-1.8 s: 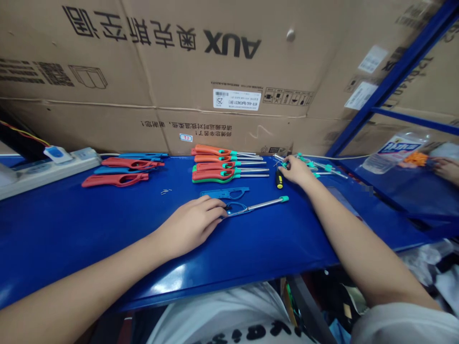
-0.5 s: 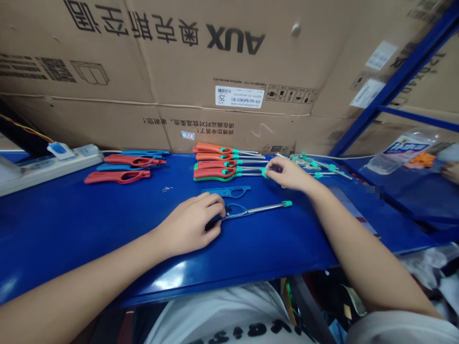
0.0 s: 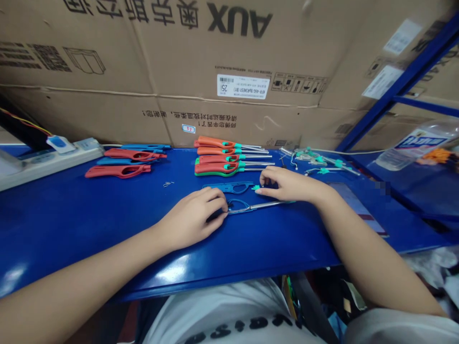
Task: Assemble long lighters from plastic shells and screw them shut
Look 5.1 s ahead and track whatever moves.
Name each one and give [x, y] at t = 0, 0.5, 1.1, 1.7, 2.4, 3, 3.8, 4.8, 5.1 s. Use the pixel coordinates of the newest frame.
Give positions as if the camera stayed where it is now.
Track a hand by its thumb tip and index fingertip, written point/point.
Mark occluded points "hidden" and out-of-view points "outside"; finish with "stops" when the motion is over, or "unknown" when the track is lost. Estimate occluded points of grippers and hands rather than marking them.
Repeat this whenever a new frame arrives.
blue lighter body with metal tube: [240, 207] [237, 208] [232, 208] [232, 211] [230, 211] [230, 212] [229, 212] [234, 210] [236, 211]
green plastic trigger: [256, 188] [246, 196] [236, 202] [231, 206] [229, 206] [229, 207] [231, 215] stops
left hand: [224, 213]/[226, 215] [226, 213]/[226, 216] [226, 214]/[228, 205] [230, 214]/[228, 207] [229, 215]/[226, 207] [229, 215]/[226, 206] [231, 212]/[225, 213] stops
right hand: [257, 193]/[263, 189] [253, 200]/[258, 200] [243, 206]/[245, 208] [240, 209]/[241, 212] [237, 209]/[239, 211] [238, 211]/[242, 214] [235, 219]/[236, 213] [249, 211]/[250, 210] [247, 214]/[249, 209]

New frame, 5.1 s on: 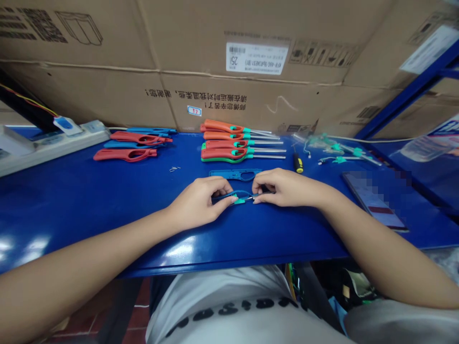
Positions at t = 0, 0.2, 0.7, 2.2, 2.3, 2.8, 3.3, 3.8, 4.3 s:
small white igniter with wire: hidden hidden hidden hidden hidden [319, 148] [233, 171] [223, 170] [233, 183]
left hand: [236, 199]/[231, 200] [236, 199]/[230, 200] [236, 199]/[232, 199] [232, 195]/[233, 197] [231, 195]/[233, 198] [226, 198]/[234, 191] [235, 183]/[239, 179] [234, 173]/[234, 177] [238, 182]/[233, 193]
right hand: [255, 202]/[256, 197] [255, 201]/[257, 198] [252, 205]/[265, 206] unknown

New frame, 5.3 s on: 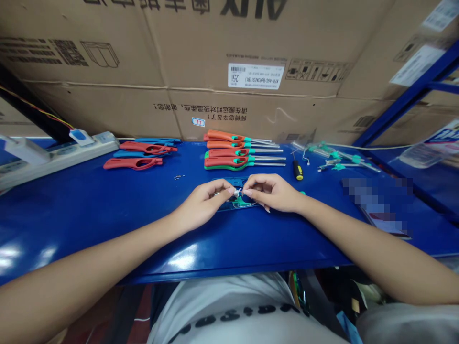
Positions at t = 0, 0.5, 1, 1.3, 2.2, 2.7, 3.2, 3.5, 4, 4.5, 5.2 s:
small white igniter with wire: [238, 192] [239, 193] [238, 194] [239, 195] [239, 194] [240, 193] [241, 194] [240, 195] [235, 201] [232, 203] [230, 203]
left hand: [237, 189]/[233, 199] [237, 192]/[232, 201] [238, 193]/[232, 202] [238, 193]/[231, 203] [239, 193]/[234, 202] [238, 192]/[231, 202] [240, 192]/[234, 201] [241, 193]/[235, 202] [235, 198]/[232, 197] [230, 206]/[226, 203] [227, 207]/[229, 205]
right hand: [244, 194]/[245, 195] [244, 194]/[244, 196] [243, 196]/[244, 198] [241, 197]/[244, 199] [241, 196]/[246, 197] [242, 195]/[247, 197] [242, 195]/[247, 197] [242, 197]/[246, 198] [244, 184]/[246, 187] [245, 184]/[245, 188] [245, 206]/[233, 205]

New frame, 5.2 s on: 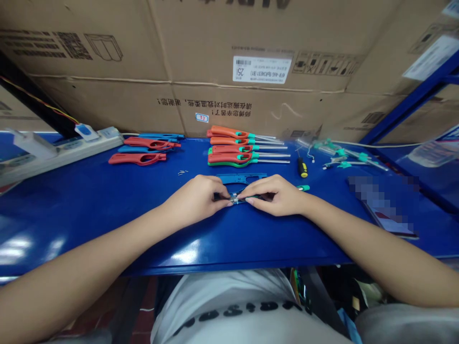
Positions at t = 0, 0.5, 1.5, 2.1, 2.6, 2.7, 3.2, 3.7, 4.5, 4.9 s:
blue lighter body with metal tube: [242, 200] [243, 199] [245, 198] [251, 197] [251, 197] [252, 196] [253, 195] [254, 195] [250, 198] [248, 198]
blue plastic shell half: [239, 179] [239, 179] [239, 179] [239, 179] [239, 179] [239, 179] [242, 178] [247, 170] [243, 192] [242, 193]
left hand: [231, 203]/[232, 201] [231, 201]/[229, 201] [230, 200]/[233, 200] [237, 209]/[251, 202] [238, 209]/[251, 201] [238, 210]/[251, 202] [233, 203]/[249, 200] [238, 198]/[247, 190] [234, 200]/[242, 188] [230, 202]/[237, 190]
right hand: [249, 203]/[237, 202] [249, 200]/[238, 201] [258, 199]/[256, 199] [260, 199]/[255, 200] [261, 198]/[255, 198] [262, 197]/[255, 198] [264, 180]/[255, 181] [266, 174]/[265, 173] [257, 198]/[251, 183] [254, 200]/[249, 188]

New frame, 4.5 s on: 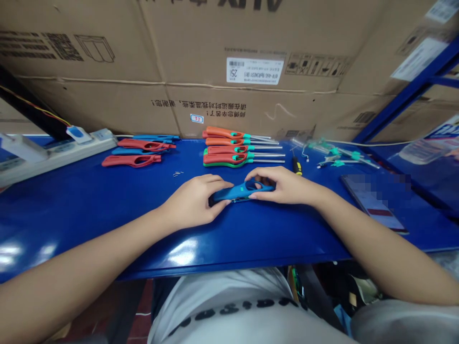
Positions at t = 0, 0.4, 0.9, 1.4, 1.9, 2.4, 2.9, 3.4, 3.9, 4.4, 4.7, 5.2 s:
blue lighter body with metal tube: [245, 198] [244, 198] [243, 198] [240, 193] [241, 189] [241, 195] [241, 190] [239, 190] [238, 190] [240, 187] [239, 187] [240, 179]
blue plastic shell half: [237, 192] [236, 193] [236, 194] [235, 190] [237, 187] [238, 194] [237, 190] [234, 189] [233, 189] [235, 189] [234, 188] [234, 180]
green plastic collar: hidden hidden hidden hidden hidden [311, 183] hidden hidden hidden [301, 165] [294, 165] [286, 165]
left hand: [229, 200]/[237, 188] [226, 203]/[232, 191] [225, 203]/[230, 193] [228, 196]/[230, 191] [231, 194]/[230, 191] [236, 202]/[232, 200] [233, 200]/[232, 192] [234, 197]/[234, 186] [235, 195]/[236, 188] [233, 197]/[235, 189] [228, 196]/[235, 187] [224, 188]/[228, 182]
right hand: [252, 198]/[246, 184] [249, 200]/[245, 188] [248, 201]/[244, 190] [248, 197]/[243, 192] [249, 192]/[249, 189] [246, 198]/[249, 192] [250, 190]/[255, 188] [250, 197]/[239, 185] [249, 192]/[239, 186] [253, 185]/[248, 184] [249, 190]/[244, 186] [279, 169]/[277, 159]

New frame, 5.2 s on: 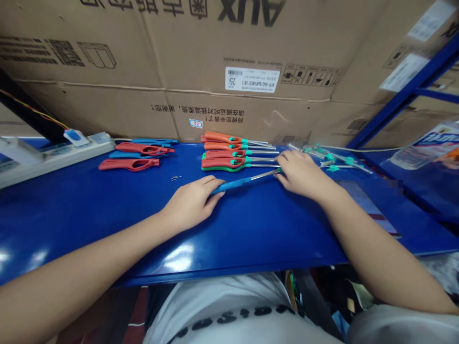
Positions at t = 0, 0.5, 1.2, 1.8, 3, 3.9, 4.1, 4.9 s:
blue lighter body with metal tube: [238, 183] [237, 189] [236, 194] [238, 191] [244, 194] [234, 199] [234, 202] [253, 198]
blue plastic shell half: [232, 184] [231, 191] [229, 195] [232, 192] [236, 194] [231, 199] [231, 201] [247, 199]
green plastic trigger: hidden hidden [232, 195] [238, 191] [244, 194] hidden hidden [257, 197]
green plastic collar: [283, 170] [254, 185] [251, 192] [257, 187] [263, 192] stops
black and yellow screwdriver: [293, 170] [293, 170] [293, 170] [293, 170] [294, 164] [169, 168] [165, 171] [253, 143]
small metal screw: hidden hidden hidden hidden hidden [163, 179] [163, 179] [219, 165]
left hand: [222, 192]/[226, 187] [227, 198]/[231, 190] [234, 204]/[226, 206] [233, 201]/[235, 190] [222, 201]/[226, 190] [223, 207]/[232, 198] [222, 207]/[227, 201] [236, 211]/[240, 196]
right hand: [276, 174]/[274, 164] [254, 187]/[253, 186] [253, 192]/[254, 195] [254, 190]/[255, 190] [290, 167]/[295, 156] [201, 165]/[200, 162] [195, 165]/[196, 164] [269, 126]/[260, 139]

